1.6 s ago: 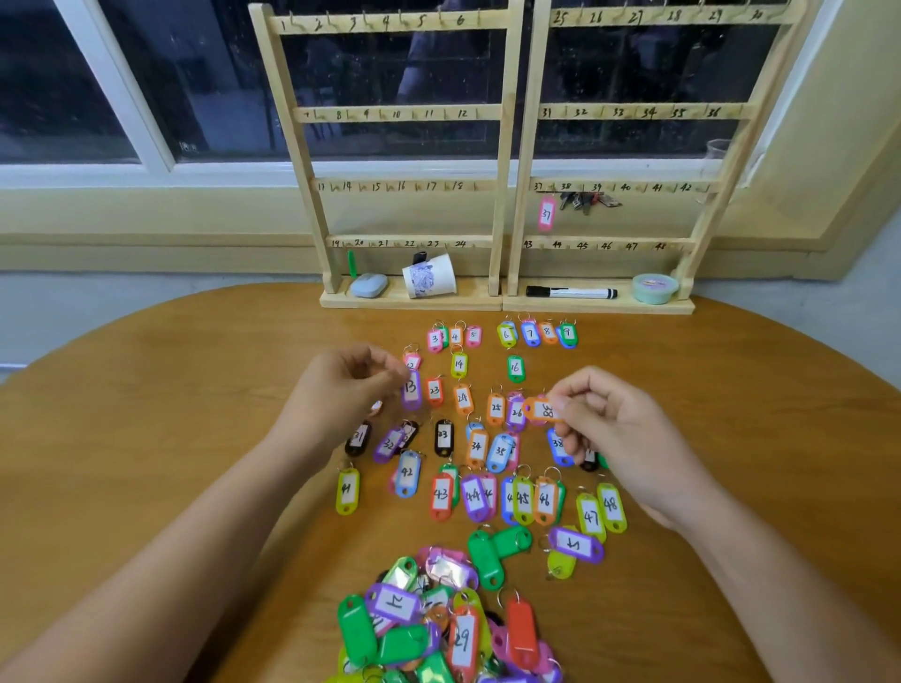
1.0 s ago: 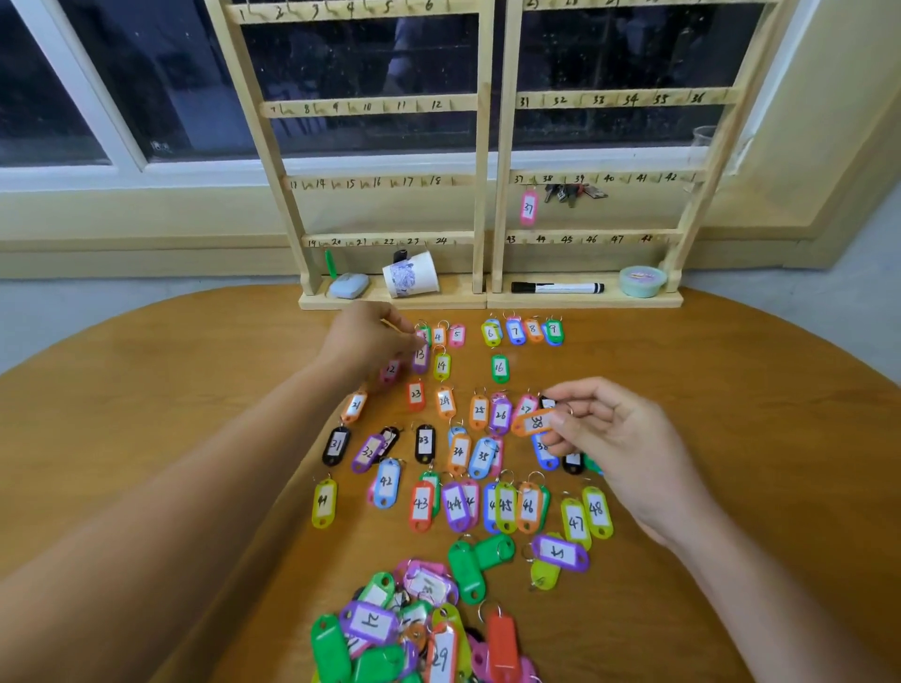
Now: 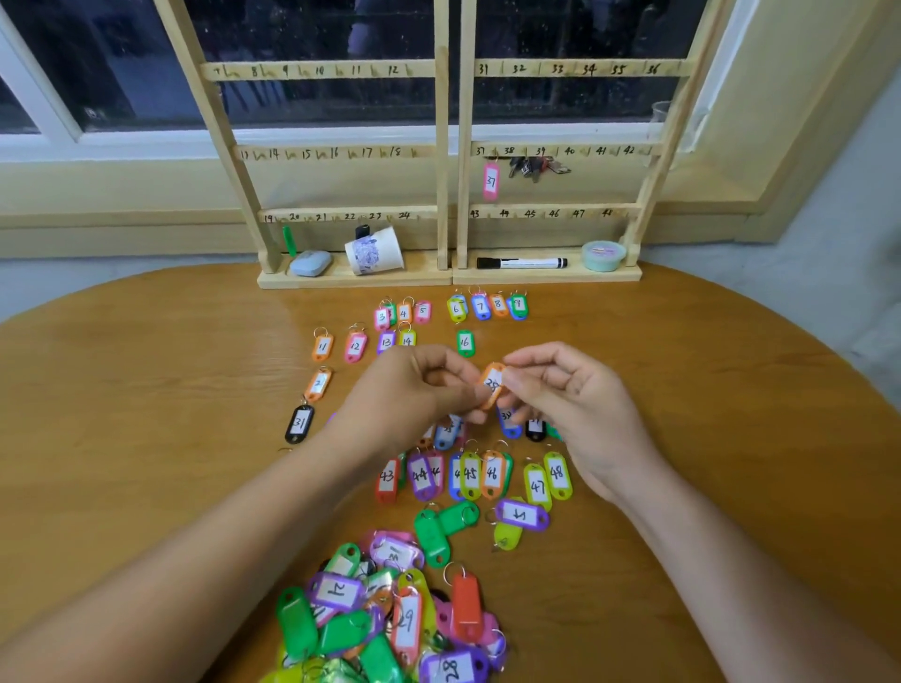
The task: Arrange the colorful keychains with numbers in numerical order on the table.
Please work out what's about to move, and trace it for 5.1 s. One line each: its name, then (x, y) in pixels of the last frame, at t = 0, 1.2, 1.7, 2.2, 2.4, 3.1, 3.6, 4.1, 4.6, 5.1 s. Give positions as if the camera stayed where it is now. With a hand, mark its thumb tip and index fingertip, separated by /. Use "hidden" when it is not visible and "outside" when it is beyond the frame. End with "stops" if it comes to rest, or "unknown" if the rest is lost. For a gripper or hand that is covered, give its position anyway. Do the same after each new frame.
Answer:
orange key tag 38: (490, 384) (503, 424) stops
purple key tag 5: (522, 514) (522, 514) (521, 515) (520, 534) (518, 545) (460, 377) (424, 292) (422, 310) stops
green key tag 2: (432, 538) (432, 538) (436, 540) (428, 544) (432, 541) (364, 379) (333, 375) (316, 358) (353, 302) (363, 319)
left hand: (482, 394)/(476, 390) (398, 496)/(397, 492) (419, 530)/(439, 512) (426, 554)/(433, 529) (425, 546)/(423, 533) (348, 396)/(354, 382) (323, 379)/(316, 374) (310, 364)/(288, 351) (352, 306)/(337, 291) (340, 317)/(334, 305)
right hand: (509, 380)/(508, 367) (499, 412)/(503, 406) (524, 527)/(529, 515) (520, 546)/(533, 531) (518, 556)/(539, 551) (473, 382)/(473, 372) (431, 294)/(435, 288) (434, 294)/(433, 300) (492, 357)/(487, 362) (481, 417)/(476, 424)

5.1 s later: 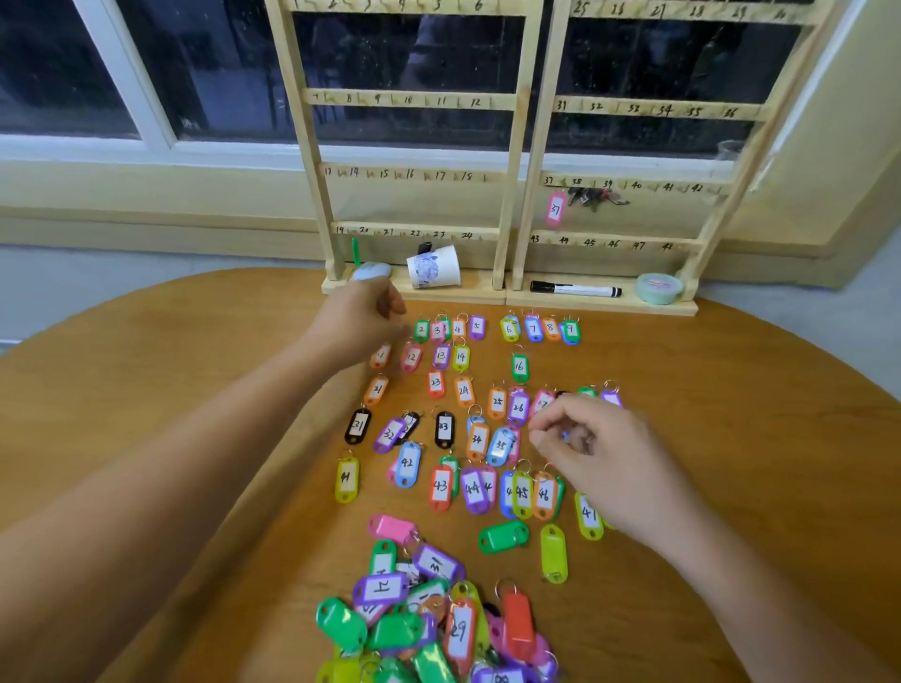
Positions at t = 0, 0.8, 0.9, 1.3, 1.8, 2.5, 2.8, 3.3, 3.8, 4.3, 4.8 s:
green key tag 20: (503, 537) (505, 536) (506, 534) (505, 533) (472, 466) (446, 432) (446, 435) (351, 374) (345, 372) (346, 378) (398, 382)
yellow key tag 41: (553, 553) (557, 571) (563, 578) (578, 608) (566, 593) (525, 479) (528, 461) (468, 405) (344, 468) (339, 486) (348, 494)
left hand: (402, 329)/(397, 316) (479, 547)/(484, 525) (502, 554)/(499, 525) (482, 554)/(487, 538) (455, 484)/(467, 450) (438, 428)/(443, 410) (441, 426)/(447, 410) (348, 365)/(346, 362) (340, 366)/(337, 364) (329, 367)/(337, 371) (382, 366)/(386, 375)
right hand: (539, 439)/(536, 445) (585, 619)/(549, 583) (588, 633)/(556, 600) (592, 634)/(576, 605) (583, 605)/(572, 583) (543, 482)/(539, 465) (542, 468)/(542, 449) (484, 404)/(477, 391) (350, 450)/(361, 438) (346, 461)/(357, 455) (497, 443)/(501, 453)

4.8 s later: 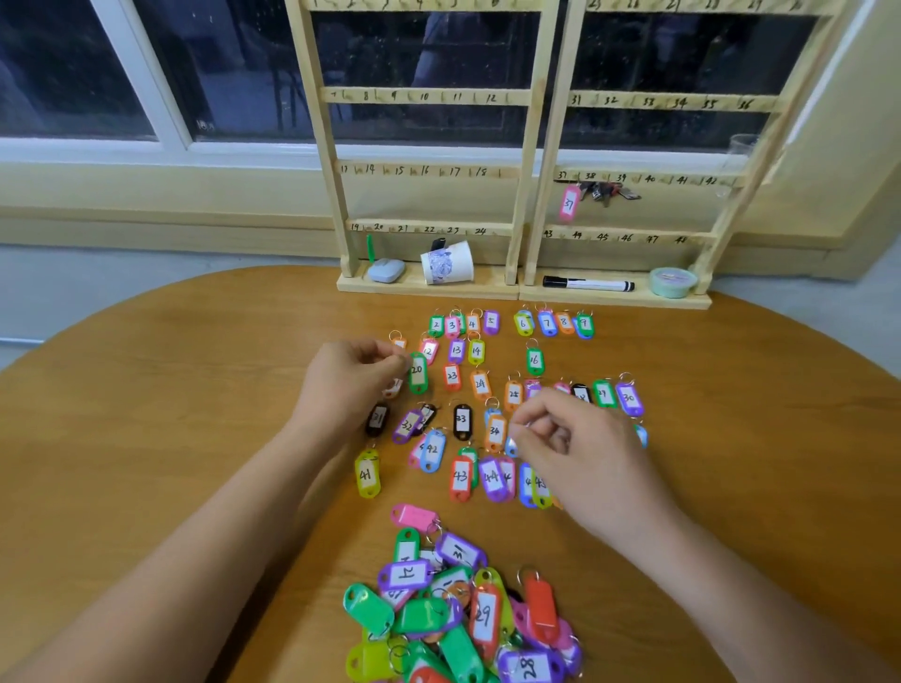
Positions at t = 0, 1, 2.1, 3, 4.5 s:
green key tag 20: (418, 373) (617, 354) stops
pink key tag 11: (414, 517) hidden hidden (413, 519) (452, 412)
red key tag 37: (541, 610) (541, 610) (541, 610) (544, 588) (530, 434)
left hand: (401, 358)/(404, 367) (607, 344)/(595, 346) (440, 511)/(445, 504) (414, 539)/(437, 511) (443, 406)/(446, 389)
right hand: (517, 432)/(522, 441) (623, 406)/(629, 415) (559, 574)/(557, 569) (564, 596)/(541, 573) (542, 437)/(537, 432)

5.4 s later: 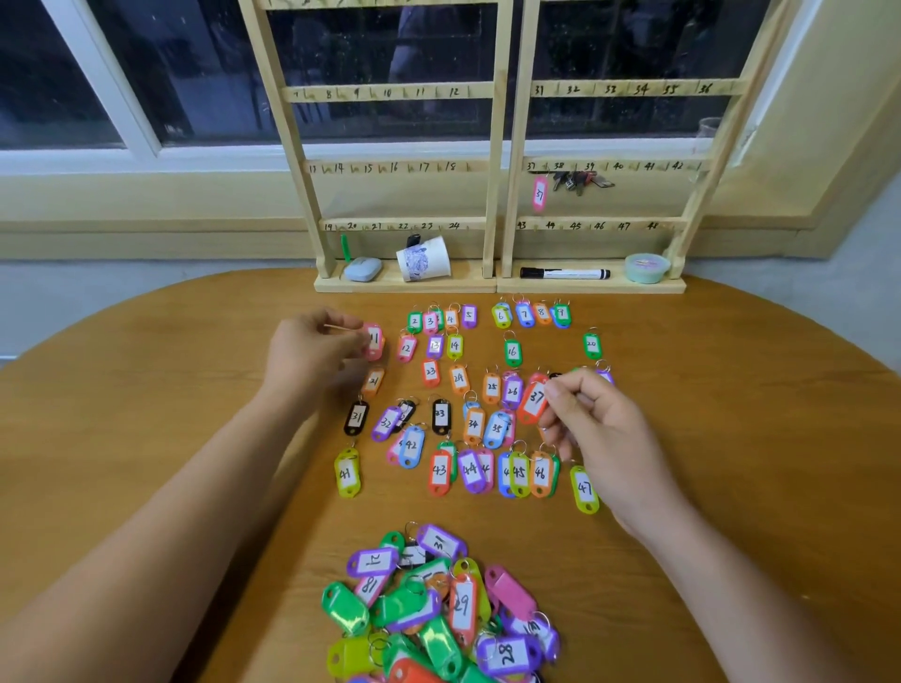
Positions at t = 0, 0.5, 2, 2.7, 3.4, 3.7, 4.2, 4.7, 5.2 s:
red key tag 37: (534, 400) (551, 387) (526, 420) (525, 430) stops
purple key tag 31: (441, 542) (441, 542) (441, 542) (441, 542) (444, 545) (449, 507) (449, 452) (450, 434) (421, 427)
pink key tag 27: (510, 591) (510, 591) (510, 591) (510, 591) (504, 581) (504, 587) (505, 574) (516, 451) (497, 442)
left hand: (367, 336)/(360, 329) (374, 341)/(364, 337) (413, 479)/(413, 469) (434, 540)/(438, 505) (446, 549)/(435, 528) (446, 508)/(426, 502) (431, 446)/(437, 441) (440, 428)/(430, 396) (417, 404)/(426, 392)
right hand: (550, 390)/(543, 408) (568, 376)/(562, 397) (527, 399)/(540, 418) (549, 479)/(561, 486) (492, 579)/(525, 572) (490, 580)/(515, 565) (494, 580)/(512, 573) (529, 463)/(516, 451) (513, 442)/(506, 431)

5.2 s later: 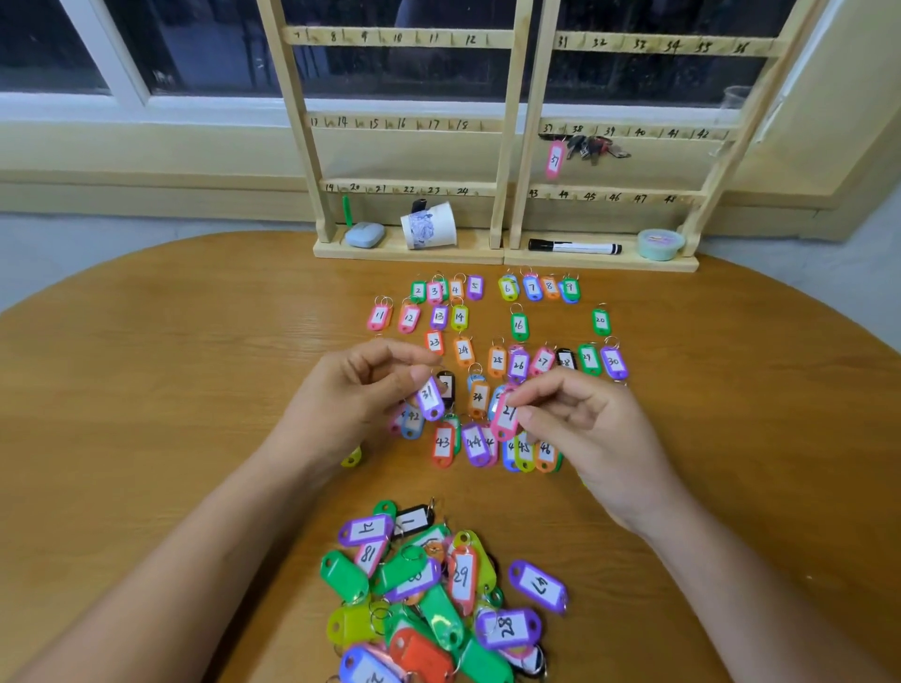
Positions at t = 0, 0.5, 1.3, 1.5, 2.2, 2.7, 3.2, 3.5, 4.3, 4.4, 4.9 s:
purple key tag 31: (429, 397) (358, 351) (359, 387) stops
pink key tag 27: (505, 415) (529, 413) (539, 400) (561, 365) (541, 359) stops
purple key tag 21: (365, 530) (365, 530) (365, 530) (365, 530) (365, 530) (365, 530) (374, 528) (369, 526) (380, 387) (373, 353) (374, 341)
purple key tag 47: (538, 586) (538, 586) (538, 586) (538, 586) (538, 586) (538, 586) (536, 588) (535, 582) (520, 432) (510, 395) (529, 366)
left hand: (423, 374)/(432, 363) (351, 329)/(340, 335) (362, 360)/(361, 365) (363, 349)/(350, 349) (389, 373)/(379, 368) (406, 417)/(402, 411) (374, 542)/(375, 513) (363, 544)/(366, 516) (371, 385)/(363, 395) (366, 354)/(360, 361) (373, 329)/(365, 343)
right hand: (522, 416)/(515, 404) (537, 401)/(534, 393) (549, 385)/(546, 376) (571, 353)/(569, 345) (545, 344)/(556, 339) (571, 382)/(571, 390) (546, 605)/(559, 574) (545, 599)/(561, 583) (530, 436)/(537, 427) (522, 401)/(528, 391) (553, 361)/(539, 345)

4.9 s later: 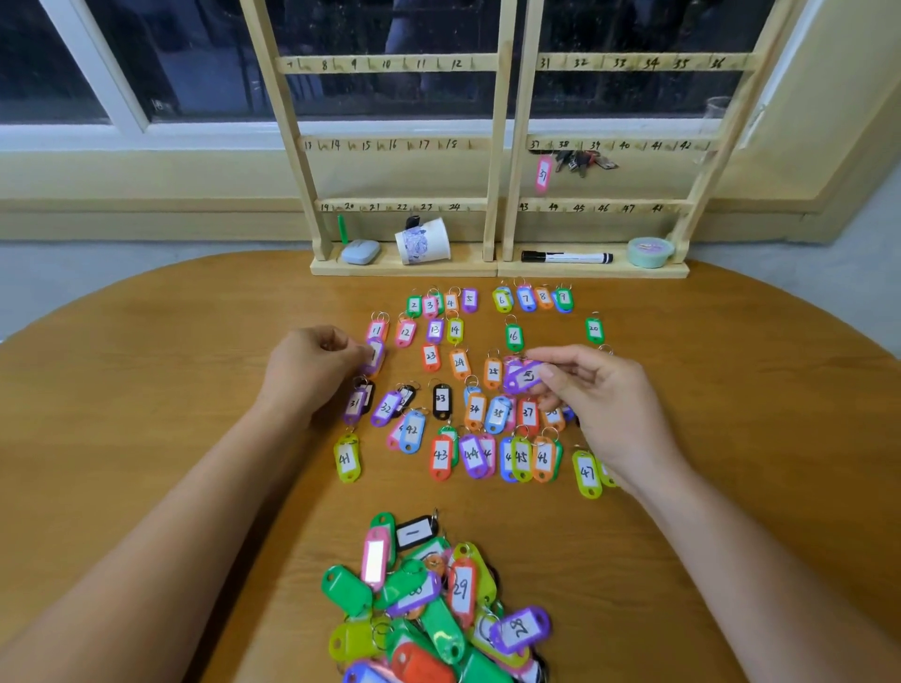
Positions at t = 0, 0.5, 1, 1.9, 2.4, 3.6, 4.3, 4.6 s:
purple key tag 47: (524, 377) (544, 362) (591, 449) (589, 467) (588, 477) stops
pink key tag 18: (374, 558) (374, 558) (374, 558) (374, 558) (377, 548) (442, 352) (427, 352) (428, 352)
purple key tag 28: (520, 629) (520, 629) (520, 629) (520, 629) (519, 627) (566, 345) (595, 320) (561, 330)
left hand: (370, 345)/(362, 359) (375, 346)/(359, 365) (367, 358)/(355, 373) (384, 536)/(377, 502) (388, 580)/(386, 523) (435, 360)/(436, 350) (416, 361)/(418, 365) (412, 357)/(416, 365)
right hand: (547, 371)/(533, 356) (564, 359)/(566, 348) (591, 428)/(585, 425) (551, 530)/(543, 518) (523, 647)/(523, 616) (575, 346)/(577, 339) (603, 313)/(603, 310) (563, 322)/(565, 320)

